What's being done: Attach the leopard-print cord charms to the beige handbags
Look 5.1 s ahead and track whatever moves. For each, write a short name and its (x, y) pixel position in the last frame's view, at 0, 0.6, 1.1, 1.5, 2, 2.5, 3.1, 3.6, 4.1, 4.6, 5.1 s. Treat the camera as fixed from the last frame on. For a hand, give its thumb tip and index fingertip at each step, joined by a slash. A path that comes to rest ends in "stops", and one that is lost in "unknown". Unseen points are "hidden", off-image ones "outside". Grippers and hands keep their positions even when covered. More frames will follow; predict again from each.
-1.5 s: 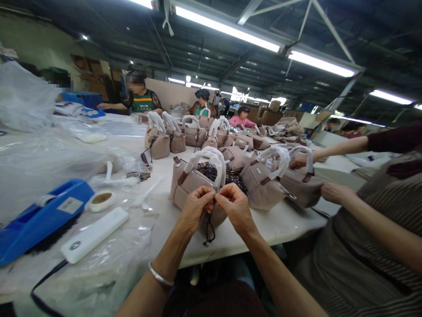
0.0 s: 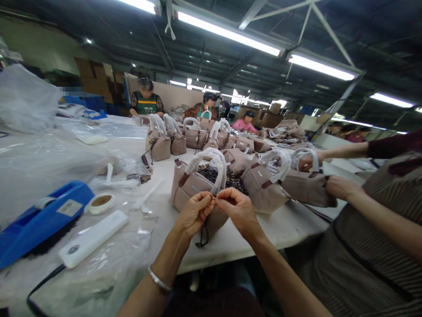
beige handbag with wrapped handles: (198, 192) (197, 192) (196, 192) (197, 194) (199, 195) (201, 197) (199, 198) stops
leopard-print cord charm: (205, 224) (211, 224) (208, 224) (206, 225) (200, 228) (194, 232) (194, 232) (198, 219) (197, 211) (199, 217) (198, 225)
left hand: (213, 197)/(210, 196) (211, 197)/(209, 199) (212, 194)/(210, 199) (212, 196)/(210, 201) (211, 200)/(210, 203) (212, 202)/(209, 207) (207, 200)/(207, 198) (196, 207)/(199, 204) (201, 221)/(200, 222) (203, 216)/(209, 215) (203, 204)/(200, 206)
right hand: (217, 199)/(218, 199) (212, 199)/(215, 201) (212, 199)/(219, 201) (212, 200)/(223, 201) (214, 201)/(226, 201) (214, 205)/(224, 201) (211, 198)/(221, 196) (212, 197)/(222, 196) (212, 197)/(222, 196) (213, 198)/(221, 196) (205, 202)/(213, 204)

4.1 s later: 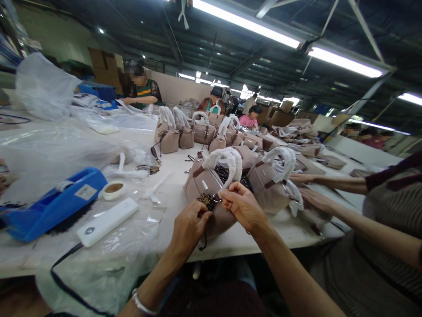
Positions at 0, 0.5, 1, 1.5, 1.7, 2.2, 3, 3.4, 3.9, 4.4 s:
beige handbag with wrapped handles: (210, 195) (211, 195) (210, 194) (209, 193) (209, 193) (211, 193) (216, 188) (221, 187) (220, 188) (220, 200)
leopard-print cord charm: (207, 204) (208, 210) (207, 219) (205, 223) (205, 222) (205, 224) (198, 220) (197, 217) (199, 173) (199, 139)
left hand: (209, 214)/(209, 215) (212, 210)/(218, 210) (214, 198)/(210, 200) (214, 199)/(210, 201) (214, 199)/(210, 201) (215, 197)/(211, 200) (217, 196)/(213, 200) (218, 193)/(213, 196) (216, 198)/(214, 199) (205, 188)/(203, 182)
right hand: (224, 192)/(232, 192) (224, 193)/(232, 192) (216, 197)/(224, 199) (217, 200)/(221, 203) (218, 200)/(222, 203) (218, 200)/(222, 203) (219, 199)/(223, 197) (220, 195)/(226, 192) (220, 199)/(227, 195) (238, 216)/(251, 190)

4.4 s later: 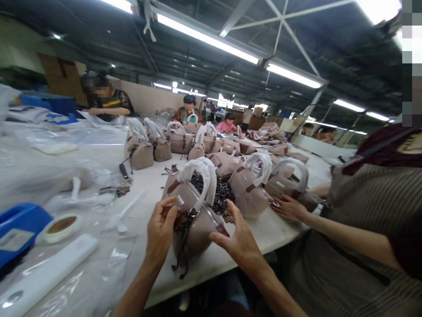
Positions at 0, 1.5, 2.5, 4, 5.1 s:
beige handbag with wrapped handles: (193, 220) (180, 153) stops
beige handbag with wrapped handles: (226, 165) (226, 165) (220, 164) (204, 234) (200, 230)
left hand: (177, 208)/(175, 200) (173, 203)/(175, 206) (174, 204)/(175, 206) (168, 235)/(172, 220) (168, 230)/(163, 217)
right hand: (215, 232)/(227, 201) (185, 157)/(190, 158) (205, 174)/(205, 170) (224, 185)/(228, 178) (238, 238)/(239, 218)

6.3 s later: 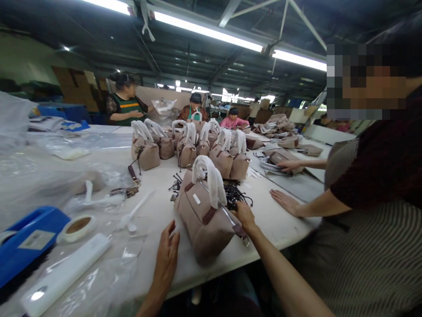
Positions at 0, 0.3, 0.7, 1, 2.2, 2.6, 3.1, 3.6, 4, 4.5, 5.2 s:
leopard-print cord charm: hidden hidden (236, 202) (247, 175) outside outside outside (193, 284) (196, 306) (200, 301) (210, 287)
left hand: (176, 232)/(173, 222) (179, 234)/(178, 225) (179, 235)/(180, 227) (179, 235)/(179, 226) (197, 298)/(206, 274) (196, 279)/(199, 277) (195, 273)/(195, 263) (199, 290)/(197, 255) (199, 286)/(203, 285) (199, 270)/(197, 273) (207, 263)/(213, 268)
right hand: (233, 211)/(234, 206) (231, 208)/(234, 208) (232, 195)/(234, 195) (251, 168)/(251, 174) (221, 311)/outside (220, 286)/(220, 291) (193, 289)/(200, 295) (200, 266)/(208, 279) (198, 270)/(209, 284) (209, 275)/(206, 269) (219, 263)/(214, 265)

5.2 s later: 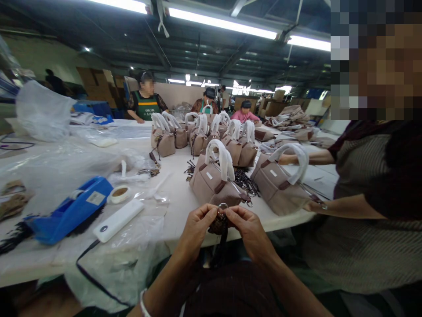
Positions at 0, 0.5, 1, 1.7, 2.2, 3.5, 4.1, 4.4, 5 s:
leopard-print cord charm: (220, 225) (226, 224) (234, 231) (230, 220) (235, 212) (234, 194) (232, 195) (231, 197) (223, 192)
left hand: (219, 209)/(222, 216) (226, 209)/(224, 212) (230, 210)/(229, 214) (229, 204)/(225, 210) (217, 182)/(219, 174) (230, 178)/(228, 180) (229, 179)/(227, 182) stops
right hand: (227, 210)/(223, 214) (232, 212)/(229, 217) (236, 214)/(229, 223) (233, 207)/(228, 212) (237, 189)/(233, 196) (238, 176)/(236, 185) (230, 178)/(234, 183) (229, 183)/(234, 182) (227, 181)/(232, 183)

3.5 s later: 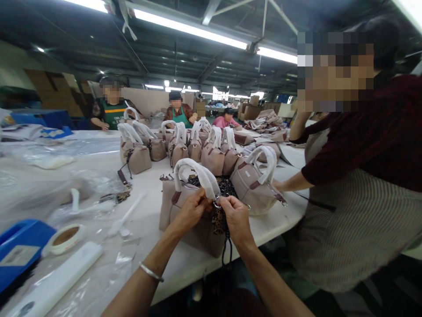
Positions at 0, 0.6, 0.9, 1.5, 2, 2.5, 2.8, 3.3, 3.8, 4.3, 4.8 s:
beige handbag with wrapped handles: (193, 211) (192, 217) (195, 219) (197, 217) (193, 224) (193, 223) (192, 222) (187, 228) stops
leopard-print cord charm: (219, 221) (217, 222) (216, 225) (206, 219) (205, 227) (209, 218) stops
white wrapping strip: (127, 214) (127, 214) (127, 214) (127, 214) (127, 214) (127, 213) (127, 213) (128, 208) (142, 233) (146, 239) (127, 220)
left hand: (213, 200)/(211, 203) (211, 202)/(210, 206) (211, 204)/(211, 207) (211, 206)/(212, 207) (211, 207)/(213, 206) (146, 202)/(146, 196) (124, 217)/(130, 217) (136, 199)/(139, 200) (153, 215)/(151, 219) (156, 219)/(154, 225) (140, 212)/(136, 216)
right hand: (221, 198)/(221, 207) (212, 201)/(217, 206) (212, 207)/(218, 205) (209, 205)/(215, 207) (209, 205)/(215, 207) (218, 210)/(217, 206) (221, 210)/(221, 205) (202, 230)/(202, 233) (164, 242)/(165, 247) (165, 245)/(170, 249) (193, 260)/(202, 265)

